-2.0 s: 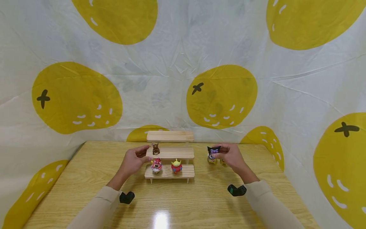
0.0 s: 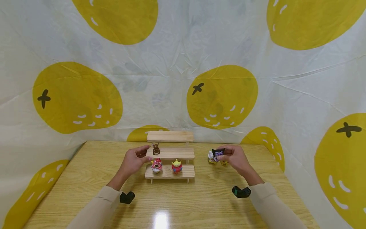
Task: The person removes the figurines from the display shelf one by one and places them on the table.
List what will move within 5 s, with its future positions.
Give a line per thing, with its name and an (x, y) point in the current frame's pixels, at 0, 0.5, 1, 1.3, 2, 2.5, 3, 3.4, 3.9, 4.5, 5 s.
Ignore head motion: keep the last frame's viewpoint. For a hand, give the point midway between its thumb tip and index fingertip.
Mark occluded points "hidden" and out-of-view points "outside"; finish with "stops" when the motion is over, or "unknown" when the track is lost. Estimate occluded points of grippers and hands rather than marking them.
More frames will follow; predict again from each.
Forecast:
black and purple Kuromi figurine: (218, 155) (220, 155) (222, 155) (223, 155) (225, 156) (227, 157) (229, 157) (229, 157) (230, 158) stops
right hand: (221, 154) (222, 154) (224, 154) (225, 154) (228, 155) (229, 155) (232, 156) (232, 157) (233, 159) stops

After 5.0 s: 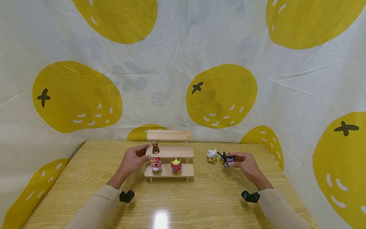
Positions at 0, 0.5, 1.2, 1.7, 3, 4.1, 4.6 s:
black and purple Kuromi figurine: (229, 160) (228, 162) (228, 165) (227, 167) (226, 169) stops
right hand: (232, 160) (232, 162) (231, 165) (230, 167) (234, 167) (216, 153) (200, 150)

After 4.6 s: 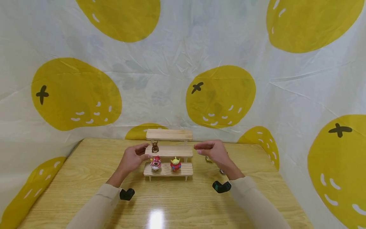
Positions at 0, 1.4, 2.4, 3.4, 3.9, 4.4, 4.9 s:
small brown animal figurine: (155, 147) (155, 147) (154, 148) (164, 147) (168, 148) (172, 148) (177, 148)
right hand: (199, 149) (167, 145) (155, 146) (164, 145) (169, 144) (174, 144) (179, 145)

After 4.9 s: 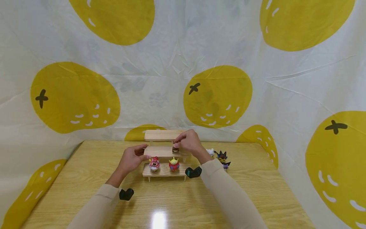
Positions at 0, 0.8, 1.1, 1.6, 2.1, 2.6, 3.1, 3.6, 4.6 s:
small brown animal figurine: (176, 148) (182, 148) (186, 149) (190, 150) (195, 150) (199, 152) (203, 155) (207, 157) (208, 160)
right hand: (177, 145) (184, 145) (188, 146) (192, 146) (198, 147) (202, 149) (206, 153) (209, 156) (211, 159)

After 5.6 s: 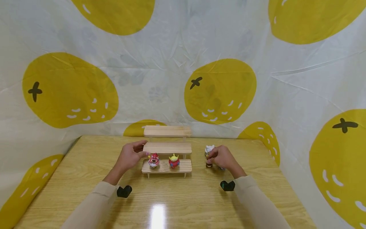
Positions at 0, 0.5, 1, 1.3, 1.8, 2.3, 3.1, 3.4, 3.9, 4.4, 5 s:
green alien figurine in red outfit: (174, 162) (174, 162) (174, 162) (174, 162) (174, 162) (174, 162) (173, 160) (173, 161) (180, 161) (189, 163) (198, 164)
right hand: (211, 161) (212, 163) (213, 156) (205, 153) (190, 159) (175, 160) (173, 160) (172, 163) (180, 163) (190, 164) (198, 165)

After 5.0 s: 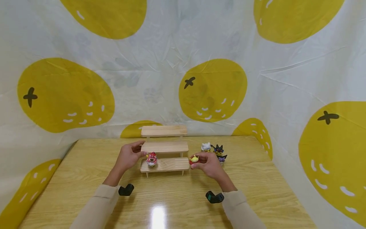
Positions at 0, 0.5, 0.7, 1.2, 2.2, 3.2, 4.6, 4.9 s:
green alien figurine in red outfit: (194, 161) (199, 161) (201, 161) (205, 163) (212, 162) (219, 164) (223, 167) (224, 167)
right hand: (195, 162) (200, 162) (201, 162) (206, 163) (214, 162) (220, 164) (225, 167) (226, 167)

